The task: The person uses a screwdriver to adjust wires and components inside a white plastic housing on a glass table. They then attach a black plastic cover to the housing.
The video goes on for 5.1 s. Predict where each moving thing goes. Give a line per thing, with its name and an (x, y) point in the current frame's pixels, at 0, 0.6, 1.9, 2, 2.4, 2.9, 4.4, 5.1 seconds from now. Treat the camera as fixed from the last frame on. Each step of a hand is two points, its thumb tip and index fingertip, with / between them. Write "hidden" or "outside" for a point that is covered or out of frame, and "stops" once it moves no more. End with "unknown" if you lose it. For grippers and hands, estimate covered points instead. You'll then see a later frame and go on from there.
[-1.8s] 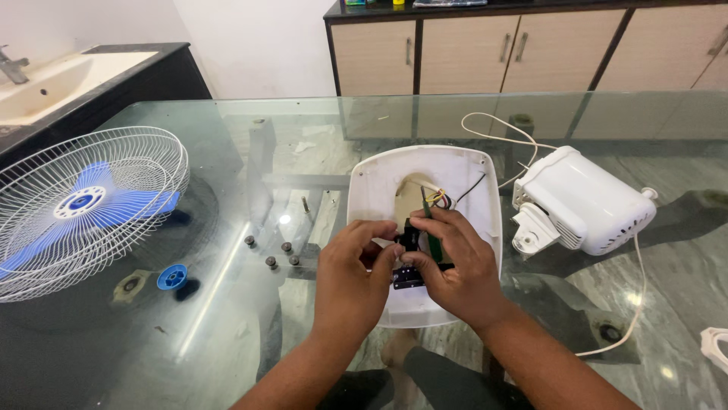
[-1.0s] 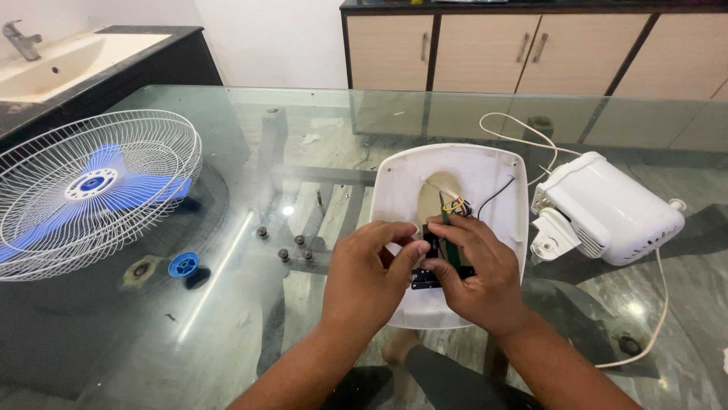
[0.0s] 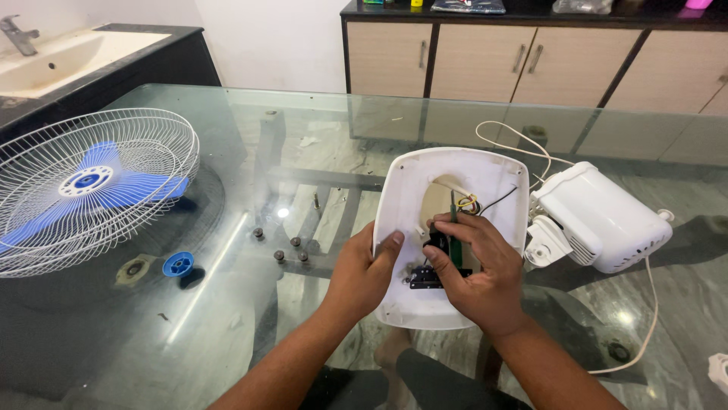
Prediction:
white plastic fan base housing: (450, 236) (448, 235) (442, 237) (446, 237) (441, 238) (437, 235) (428, 236) (428, 238)
green-handled screwdriver: (454, 233) (456, 219) (455, 224) (461, 226) (454, 226) (448, 230) (441, 240) (458, 250)
small black wired capacitor: (438, 241) (440, 228) (433, 224) (436, 226) (432, 228) (431, 229) (417, 235) (419, 235)
left hand: (399, 235)/(401, 233) (402, 241)/(401, 231) (408, 246)/(400, 239) (410, 247)/(400, 241) (417, 254)/(391, 221) (414, 253)/(415, 202) (410, 250)/(409, 230) (412, 251)/(409, 232)
right hand: (427, 249)/(440, 225) (432, 241)/(443, 216) (434, 238)/(439, 217) (435, 240)/(442, 217) (432, 242)/(441, 227) (431, 249)/(431, 233) (424, 247)/(415, 225) (439, 254)/(453, 244)

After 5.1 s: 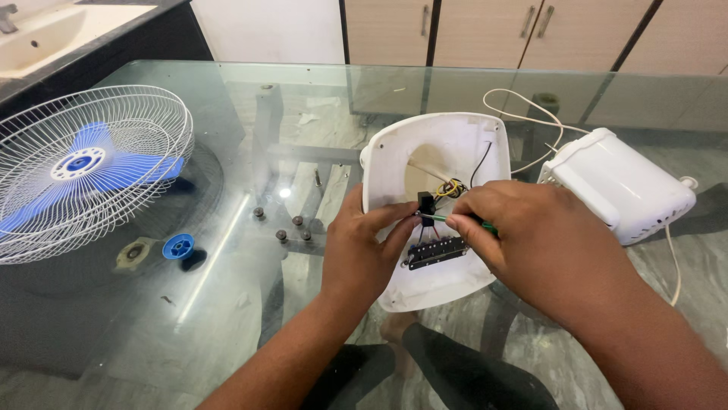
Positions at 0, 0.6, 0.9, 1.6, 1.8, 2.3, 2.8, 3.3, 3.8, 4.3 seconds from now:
green-handled screwdriver: (469, 222) (452, 220) (450, 216) (447, 217) (450, 227) (446, 218) stops
right hand: (449, 226)/(463, 215) (447, 226)/(457, 211) (439, 224)/(453, 210) (444, 227)/(459, 212) (446, 246)/(447, 212) (444, 237)/(452, 217) (443, 237)/(450, 216) (448, 236)/(448, 214) (443, 234)/(453, 215) (440, 227)/(459, 219)

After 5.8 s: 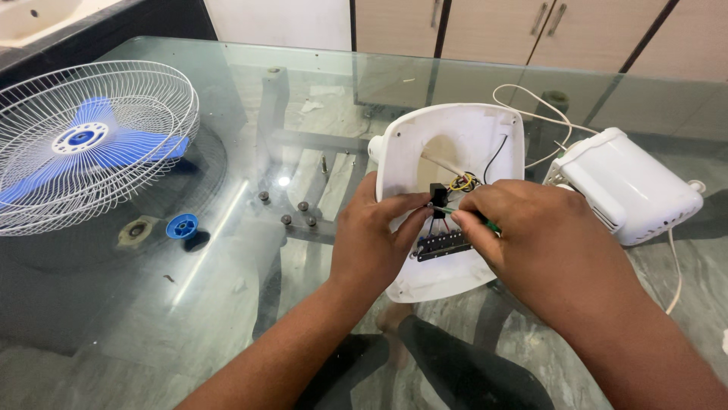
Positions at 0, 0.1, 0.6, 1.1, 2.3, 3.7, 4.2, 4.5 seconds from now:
green-handled screwdriver: (471, 218) (472, 217) (471, 222) (456, 211) (462, 216) (472, 216) (467, 212) (453, 209)
right hand: (456, 225)/(469, 209) (455, 226)/(466, 209) (469, 240)/(468, 202) (463, 234)/(470, 216) (458, 239)/(471, 207) (460, 229)/(495, 222) (459, 227)/(478, 204) (458, 219)/(486, 218)

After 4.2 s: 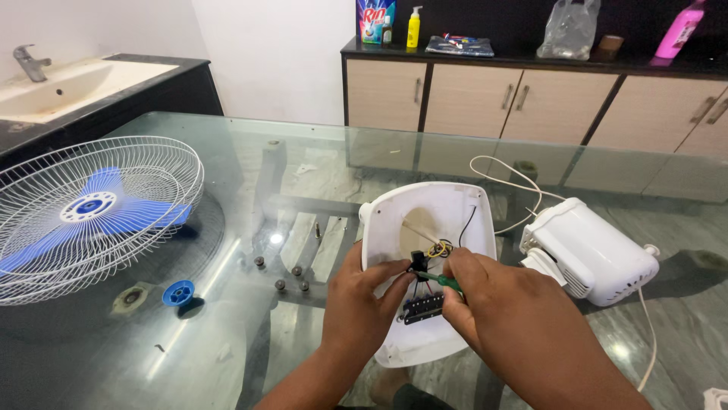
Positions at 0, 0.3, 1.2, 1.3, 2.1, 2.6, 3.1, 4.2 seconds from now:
right hand: (440, 297)/(457, 275) (440, 289)/(465, 288) (438, 295)/(465, 282) (432, 289)/(464, 296) (442, 307)/(464, 283) (441, 307)/(455, 281) (440, 305)/(461, 279) (438, 289)/(461, 283)

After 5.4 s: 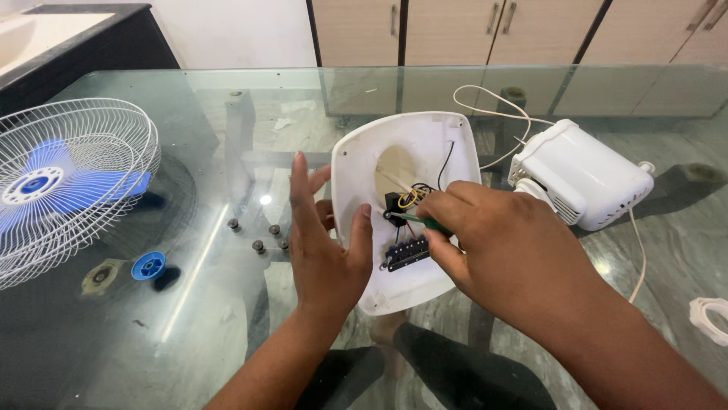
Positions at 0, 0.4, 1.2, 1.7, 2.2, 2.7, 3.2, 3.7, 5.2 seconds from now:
white plastic fan base housing: (407, 211) (411, 208) (413, 209) (414, 210) (417, 208) (416, 210) (416, 205) (414, 210) (422, 212)
left hand: (364, 213)/(308, 160) (378, 217)/(372, 201) (374, 252)/(385, 196) (372, 258)/(387, 202) (375, 268)/(391, 200) (372, 267)/(382, 202) (372, 265)/(384, 205) (372, 275)/(389, 210) (378, 272)/(391, 212)
right hand: (423, 244)/(422, 215) (418, 242)/(424, 216) (417, 236)/(428, 211) (422, 235)/(430, 219) (426, 233)/(444, 227) (433, 241)/(432, 217) (425, 239)/(434, 222) (431, 243)/(438, 224) (431, 247)/(435, 234)

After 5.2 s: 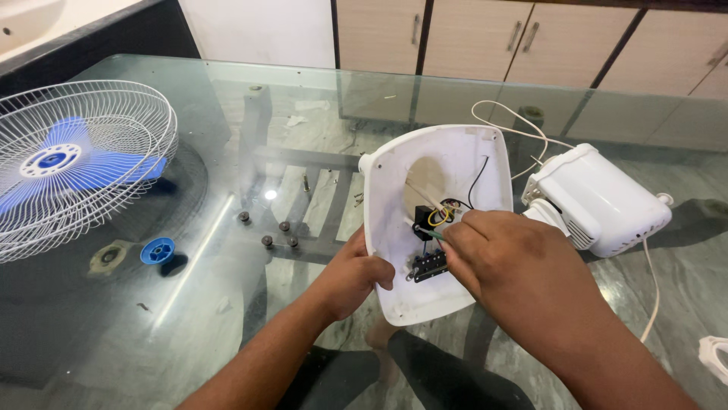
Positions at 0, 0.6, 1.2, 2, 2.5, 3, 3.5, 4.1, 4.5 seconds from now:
white plastic fan base housing: (437, 222) (443, 224) (442, 219) (446, 224) (430, 221) (443, 238) (472, 259) (451, 246) (470, 251)
green-handled screwdriver: (441, 237) (460, 244) (449, 237) (466, 244) (507, 224) (437, 211) (449, 228) (483, 184) (571, 211)
left hand: (388, 278)/(405, 219) (392, 279)/(406, 228) (390, 276)/(405, 227) (390, 284)/(403, 219) (400, 252)/(404, 219) (401, 239)/(410, 227) (409, 282)/(423, 260) (402, 246)/(415, 236) (410, 236)/(406, 188)
right hand: (448, 258)/(452, 246) (445, 244)/(461, 249) (446, 253)/(465, 251) (455, 242)/(470, 248) (485, 228)/(498, 229) (427, 225)/(438, 210) (431, 225)/(437, 209) (468, 186)/(475, 204) (556, 205)/(565, 213)

